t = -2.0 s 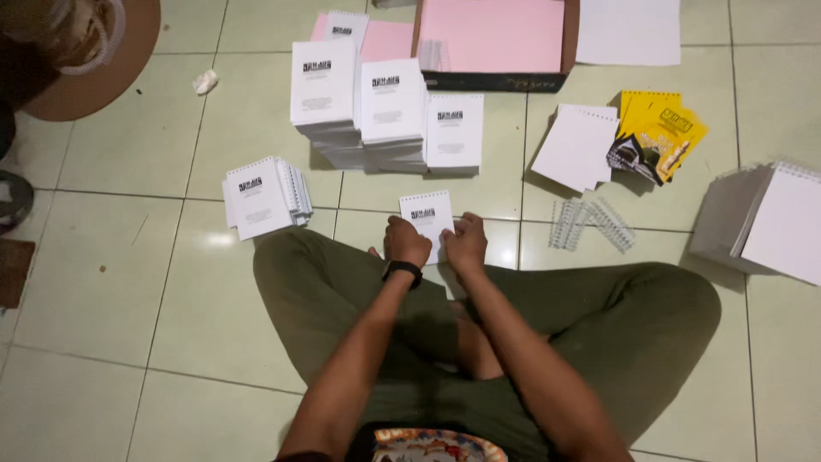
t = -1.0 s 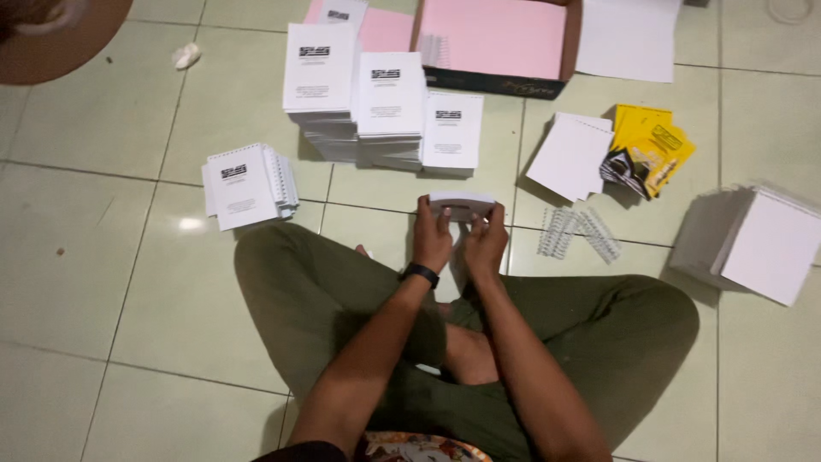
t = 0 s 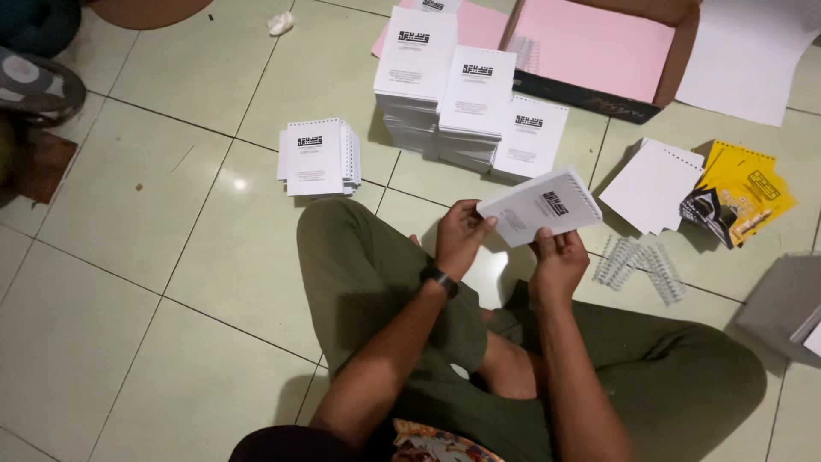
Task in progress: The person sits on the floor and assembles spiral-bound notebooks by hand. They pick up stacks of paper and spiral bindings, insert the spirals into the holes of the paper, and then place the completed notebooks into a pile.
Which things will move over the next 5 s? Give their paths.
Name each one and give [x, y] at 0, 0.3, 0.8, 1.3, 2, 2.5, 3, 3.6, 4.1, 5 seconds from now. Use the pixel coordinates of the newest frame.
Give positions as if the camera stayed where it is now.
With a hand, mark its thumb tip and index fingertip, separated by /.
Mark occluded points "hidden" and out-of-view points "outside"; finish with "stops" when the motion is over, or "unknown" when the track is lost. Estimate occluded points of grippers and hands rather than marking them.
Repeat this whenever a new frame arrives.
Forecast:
thin stack of punched white pages with logo cover: [539, 208] [507, 210] [345, 160] [322, 150] [306, 147] [303, 147] [308, 146] stops
thick stack of punched white pages with logo cover: [530, 136] [530, 136] [530, 136] [530, 136] [530, 136] [530, 136] [530, 136] [530, 136] [530, 136] [531, 167]
left hand: [495, 222]/[483, 205] [471, 220]/[466, 215] [314, 158]/[299, 143] [291, 149]/[267, 140] [218, 121]/[236, 164] [217, 143]/[280, 156] [228, 148]/[277, 159] [498, 200]/[503, 173] [497, 195]/[500, 191] [504, 181]/[507, 179]
right hand: [543, 228]/[555, 213] [502, 230]/[517, 233] [368, 169]/[384, 151] [329, 150]/[359, 143] [296, 111]/[352, 105] [241, 112]/[308, 132] [262, 109]/[307, 106] [533, 239]/[538, 227] [534, 124]/[560, 97] [521, 162]/[552, 135]

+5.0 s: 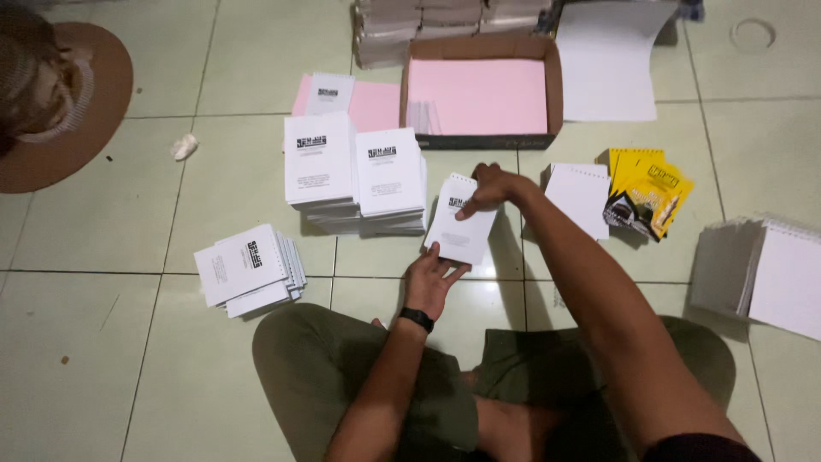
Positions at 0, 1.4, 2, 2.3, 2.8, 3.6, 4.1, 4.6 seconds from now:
thick stack of punched white pages with logo cover: [460, 221] [460, 224] [461, 223] [459, 229] [466, 250] [483, 251] stops
left hand: [439, 245]/[442, 239] [438, 241]/[421, 245] [436, 237]/[421, 243] [450, 247]/[418, 245] [467, 288]/[444, 221] [478, 280]/[452, 222] [475, 279]/[458, 229] [460, 266]/[455, 229]
right hand: [449, 221]/[470, 183] [443, 231]/[464, 196] [443, 229]/[464, 193] [448, 234]/[464, 176] [479, 279]/[460, 224] [485, 288]/[522, 239] [479, 286]/[531, 208] [486, 279]/[504, 225]

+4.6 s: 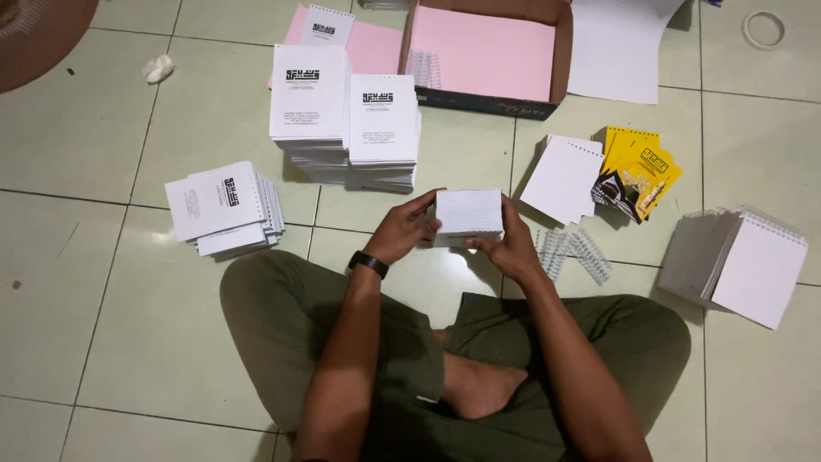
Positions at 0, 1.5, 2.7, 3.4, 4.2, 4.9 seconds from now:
left hand: [443, 228]/[443, 190] [454, 236]/[435, 183] [459, 241]/[442, 193] [458, 212]/[420, 206] [464, 259]/[476, 215] [467, 248]/[465, 229]
right hand: [467, 245]/[492, 193] [468, 242]/[503, 191] [470, 244]/[494, 198] [457, 216]/[469, 226] [489, 206]/[499, 216] [513, 236]/[496, 247]

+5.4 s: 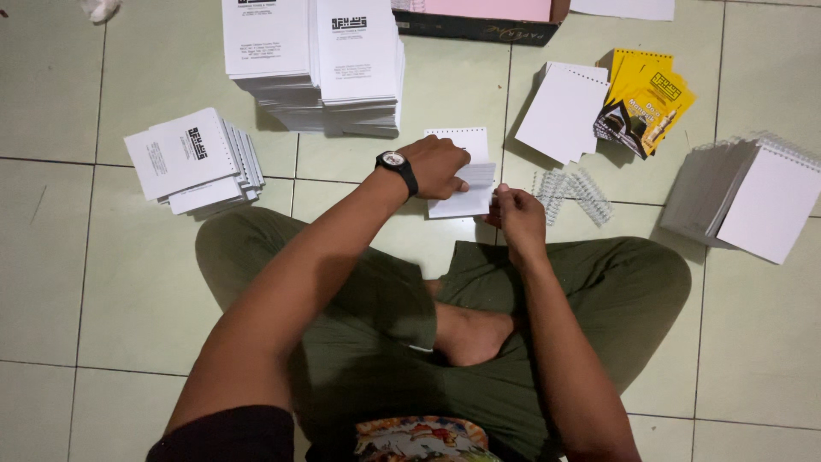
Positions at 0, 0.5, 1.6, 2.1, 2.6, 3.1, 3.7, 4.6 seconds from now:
right hand: [503, 184]/[495, 193] [496, 202]/[498, 195] [491, 215]/[497, 195] [489, 206]/[492, 190] [497, 197]/[504, 183] [488, 202]/[496, 188] stops

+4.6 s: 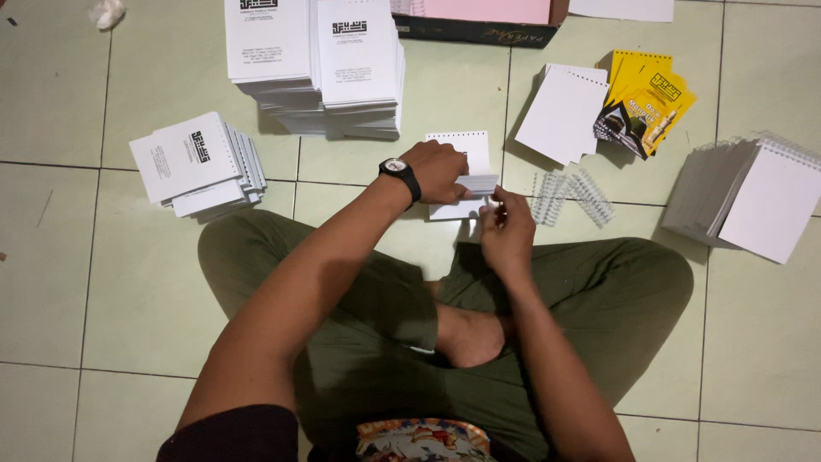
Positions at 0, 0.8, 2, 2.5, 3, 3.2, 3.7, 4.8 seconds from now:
left hand: [470, 196]/[452, 185] [465, 192]/[448, 186] [466, 195]/[447, 187] [467, 195]/[453, 184] [467, 196]/[454, 183] [467, 195]/[455, 184] [464, 197]/[449, 186] [464, 212]/[455, 182]
right hand: [485, 209]/[495, 188] [482, 212]/[494, 187] [478, 207]/[494, 194] [482, 200]/[492, 194] [479, 198]/[490, 200] [480, 198]/[491, 199] [477, 208]/[485, 199] [523, 161]/[497, 179]

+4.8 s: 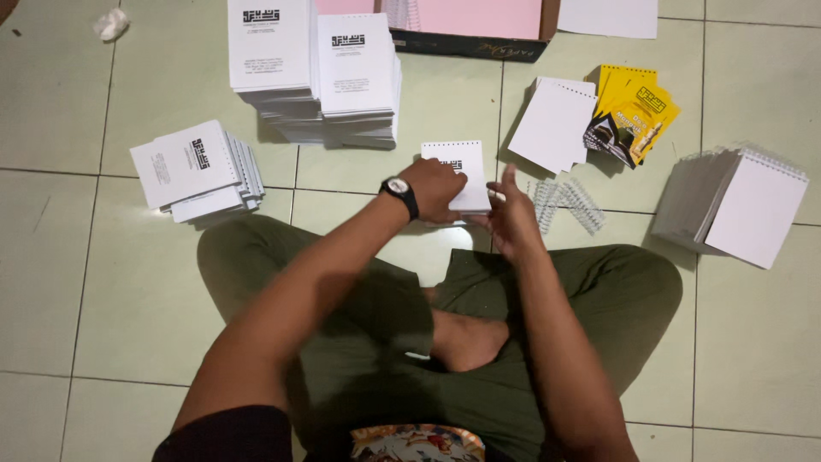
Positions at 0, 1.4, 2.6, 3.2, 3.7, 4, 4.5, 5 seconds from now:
thick stack of punched white pages with logo cover: [455, 178] [462, 177] [457, 172] [455, 198] stops
left hand: [460, 218]/[451, 189] [450, 190]/[438, 154] [446, 178]/[433, 166] [457, 239]/[459, 212] [455, 218]/[450, 204] [460, 212]/[454, 201] [461, 204]/[454, 202] [459, 205]/[456, 204]
right hand: [517, 168]/[492, 187] [481, 206]/[508, 162] [472, 189]/[476, 173] [476, 213]/[480, 212] [508, 206]/[481, 218] [508, 211]/[478, 218] stops

